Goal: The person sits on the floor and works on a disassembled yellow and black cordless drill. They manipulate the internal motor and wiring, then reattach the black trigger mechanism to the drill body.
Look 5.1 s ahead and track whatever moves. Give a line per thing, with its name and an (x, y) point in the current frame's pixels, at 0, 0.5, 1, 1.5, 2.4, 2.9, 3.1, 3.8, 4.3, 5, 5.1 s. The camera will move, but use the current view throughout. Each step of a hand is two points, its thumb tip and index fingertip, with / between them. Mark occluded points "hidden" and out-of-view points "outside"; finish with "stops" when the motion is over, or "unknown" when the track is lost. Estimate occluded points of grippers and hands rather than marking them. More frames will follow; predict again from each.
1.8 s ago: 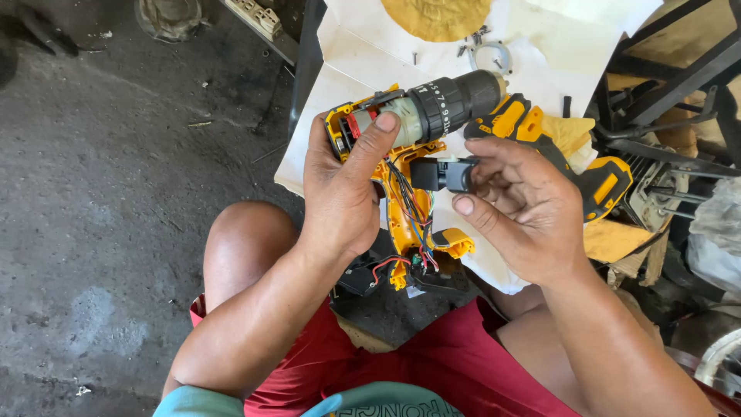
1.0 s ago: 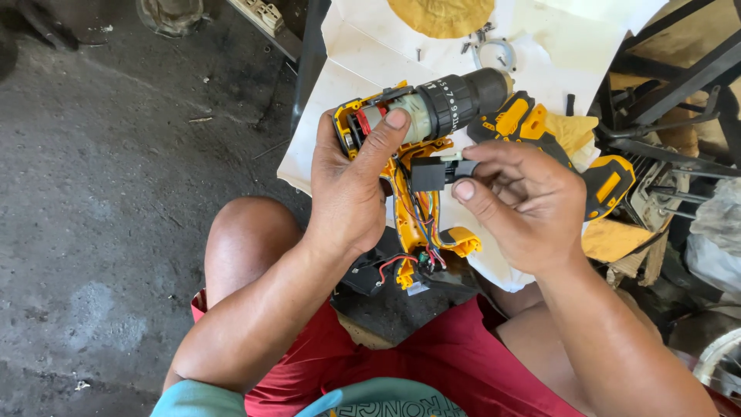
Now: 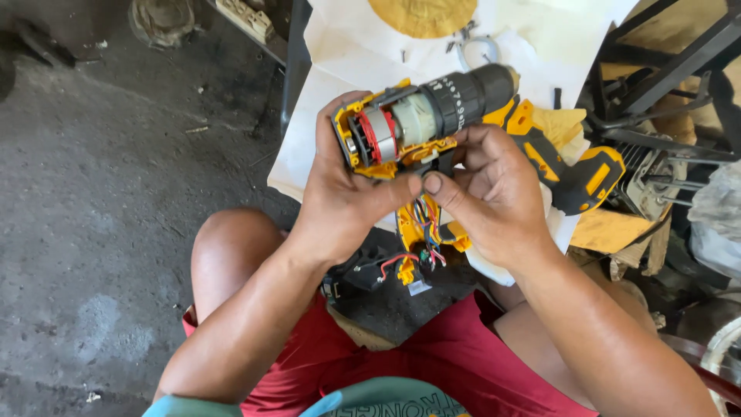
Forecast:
opened yellow cordless drill body with motor: (411, 151) (409, 152) (406, 159) (397, 146) (392, 152) (407, 162) (402, 161) (400, 152) (388, 149) stops
black trigger switch: (431, 171) (425, 170) (414, 183) (421, 171) (440, 179) (441, 177) (441, 176) (443, 172) (445, 188) (415, 180) (416, 180)
left hand: (416, 180)/(370, 103) (409, 183)/(368, 110) (405, 183)/(369, 116) (385, 168)/(353, 112) (342, 127)/(348, 114) (361, 136)/(363, 123) (357, 139)/(361, 127) (343, 131)/(354, 114) (349, 130)/(343, 120) stops
right hand: (428, 179)/(446, 144) (423, 179)/(440, 149) (422, 173)/(434, 146) (429, 177)/(451, 144) (468, 161)/(471, 140) (398, 179)/(405, 174) (398, 179)/(405, 177) (453, 149)/(449, 150) (463, 205)/(459, 167) (437, 192)/(434, 179) (434, 194)/(449, 147)

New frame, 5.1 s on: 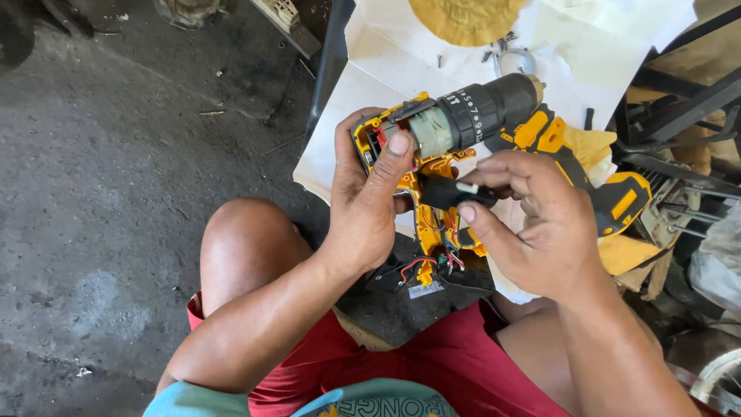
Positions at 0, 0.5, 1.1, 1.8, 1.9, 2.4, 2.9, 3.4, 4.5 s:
opened yellow cordless drill body with motor: (426, 160) (425, 164) (422, 169) (419, 155) (407, 138) (403, 136) (402, 133) (394, 124) (365, 105)
black trigger switch: (452, 193) (439, 195) (431, 198) (441, 172) (426, 152) (421, 145) (417, 143) (412, 137) (384, 109)
black battery connector block: hidden hidden hidden (384, 281) (381, 269) (381, 285) (378, 287) (392, 294) (395, 269)
left hand: (398, 141)/(384, 123) (401, 144)/(388, 128) (398, 144)/(387, 129) (421, 179)/(378, 117) (408, 161)/(365, 111) (401, 151)/(364, 104) (398, 147)/(361, 111) (392, 143)/(349, 104) (364, 116)/(317, 95)
right hand: (469, 209)/(490, 164) (452, 205)/(453, 182) (448, 203)/(445, 184) (526, 262)/(527, 208) (493, 292)/(487, 236) (492, 246)/(472, 222) (482, 238)/(474, 216) (475, 238)/(467, 217) (428, 323)/(514, 290)

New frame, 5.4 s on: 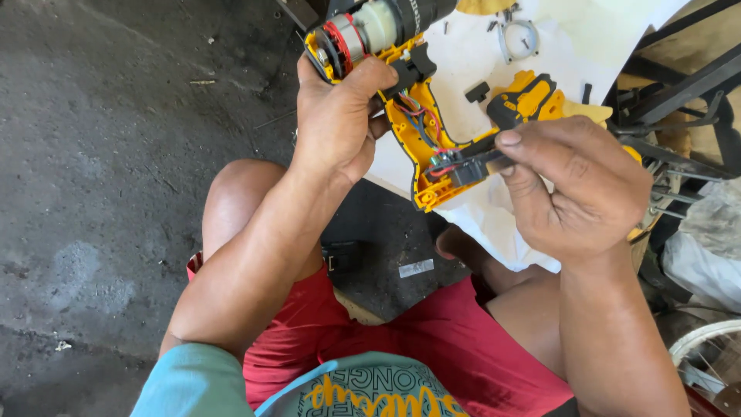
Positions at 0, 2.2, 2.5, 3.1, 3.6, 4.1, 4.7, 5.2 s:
opened yellow cordless drill body with motor: (394, 64) hidden hidden hidden (430, 129) stops
black battery connector block: (475, 168) hidden hidden hidden (458, 134) (464, 139) (465, 146) (464, 150)

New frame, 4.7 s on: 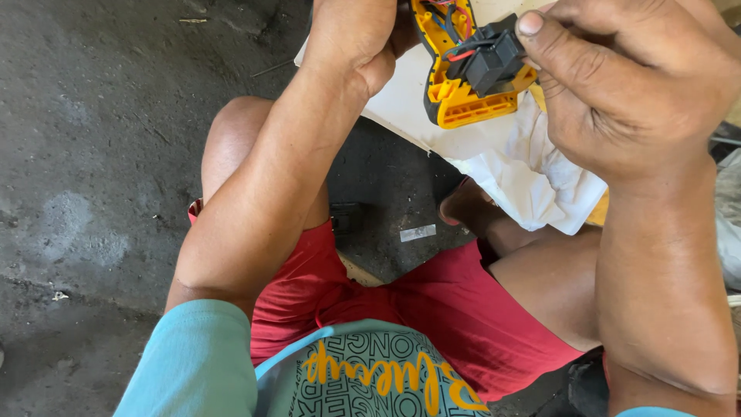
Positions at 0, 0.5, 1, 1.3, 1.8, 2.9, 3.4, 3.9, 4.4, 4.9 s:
opened yellow cordless drill body with motor: (452, 58) (450, 65) (453, 60) (444, 74) outside outside (483, 38) (500, 51) outside (445, 1)
black trigger switch: hidden hidden hidden hidden outside (460, 6) (488, 70) (509, 75) (457, 6) (470, 16)
yellow and black drill housing half: hidden hidden hidden (603, 86) (603, 86) (603, 86) (603, 86) (603, 86) (603, 86) (590, 77)
black battery connector block: (492, 63) (489, 72) (488, 47) (477, 60) (479, 95) (473, 152) (454, 206) (482, 187) (462, 130) (464, 133)
left hand: outside (351, 9)/(331, 16) outside outside outside outside (464, 64)/(450, 6) (495, 86)/(475, 25) (448, 7)/outside (467, 3)/outside
right hand: (540, 9)/(524, 25) (530, 29)/(512, 46) (457, 146)/(528, 7) (470, 79)/(497, 25) (456, 123)/(506, 51) (419, 138)/(448, 138) (571, 73)/(542, 44) (509, 98)/(521, 72) outside (588, 80)/(609, 42)

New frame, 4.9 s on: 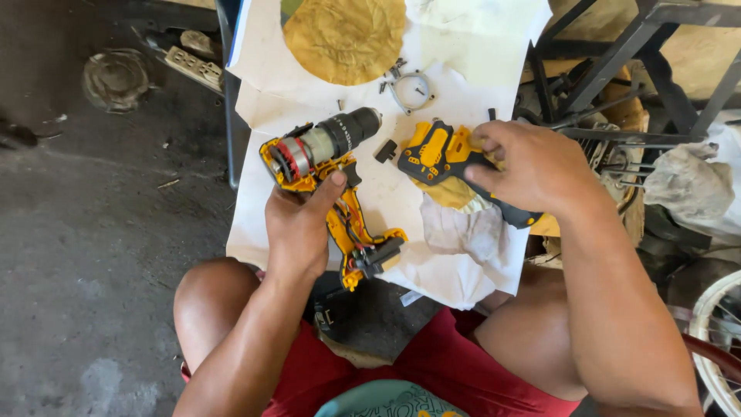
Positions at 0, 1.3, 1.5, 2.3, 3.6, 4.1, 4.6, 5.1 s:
opened yellow cordless drill body with motor: (324, 174) (437, 290) (437, 290) (437, 290) (348, 329) (333, 217) (338, 185) (333, 251)
black trigger switch: (348, 175) hidden hidden (353, 203) hidden hidden hidden (346, 181)
yellow and black drill housing half: (472, 171) (531, 377) (506, 409) (521, 222) (477, 177) stops
black battery connector block: (380, 257) hidden hidden hidden (379, 249) (359, 192) (370, 174) (370, 252)
left hand: (342, 167)/(319, 154) (484, 261)/(468, 290) (481, 310)/(469, 332) (534, 133)/(491, 150) (343, 193)/(317, 197) (337, 135)/(332, 143) (337, 115)/(336, 121) (331, 173)/(334, 171)
right hand: (469, 178)/(477, 139) (552, 379)/(537, 361) (539, 415)/(523, 403) (722, 172)/(666, 174) (473, 109)/(472, 90) (464, 55)/(463, 33) (459, 117)/(458, 99) (487, 246)/(488, 248)

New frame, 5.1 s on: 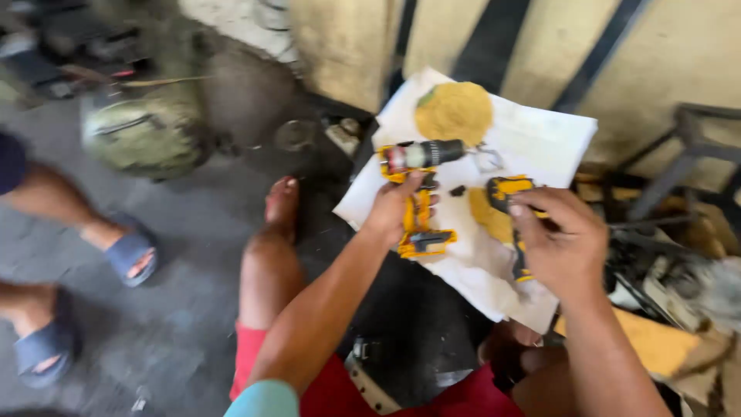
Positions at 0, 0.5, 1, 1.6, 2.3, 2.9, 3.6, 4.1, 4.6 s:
opened yellow cordless drill body with motor: (417, 180) (410, 147) (418, 156) (422, 164) (421, 171) (423, 170) (416, 165) (421, 167) (413, 164)
black trigger switch: (428, 183) (436, 186) (445, 195) (451, 201) (451, 206) hidden hidden hidden hidden
black battery connector block: (431, 242) (441, 237) (443, 238) (446, 244) (443, 249) (443, 246) (439, 239) (440, 241) (434, 233)
small metal spring clip: hidden (470, 174) (459, 184) (460, 185) (458, 189) hidden hidden (457, 192) hidden
left hand: (421, 171)/(422, 177) (418, 182)/(429, 177) (435, 195)/(438, 181) (441, 202)/(441, 190) (441, 206)/(442, 191) (442, 207)/(445, 195) (439, 196)/(442, 183) (441, 201)/(443, 190) (436, 194)/(439, 183)
right hand: (517, 199)/(516, 197) (475, 179)/(477, 171) (466, 187)/(472, 181) (467, 185)/(470, 183) (467, 187)/(469, 186) (464, 194)/(463, 193) (462, 199)/(463, 198) (461, 194)/(462, 193) (467, 203)/(471, 198)

